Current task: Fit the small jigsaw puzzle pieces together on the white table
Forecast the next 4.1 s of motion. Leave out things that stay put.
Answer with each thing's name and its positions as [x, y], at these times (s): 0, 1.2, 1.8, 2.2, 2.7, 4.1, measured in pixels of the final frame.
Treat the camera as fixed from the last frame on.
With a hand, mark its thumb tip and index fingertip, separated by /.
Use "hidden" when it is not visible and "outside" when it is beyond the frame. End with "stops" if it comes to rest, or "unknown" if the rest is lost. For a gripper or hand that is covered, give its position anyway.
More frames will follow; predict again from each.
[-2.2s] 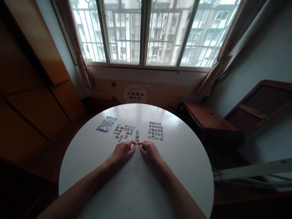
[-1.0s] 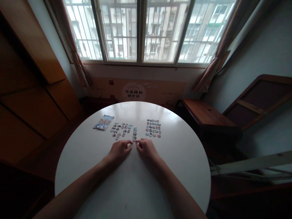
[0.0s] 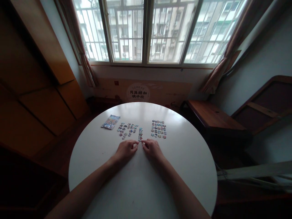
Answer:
small jigsaw piece: [130, 134] [130, 134] [129, 135] [130, 135] [132, 140] [133, 142]
left hand: [138, 145]/[140, 143] [139, 144]/[140, 142] [132, 141]/[130, 135] [132, 141]/[129, 134] [134, 143]/[132, 142] [134, 143]/[134, 141]

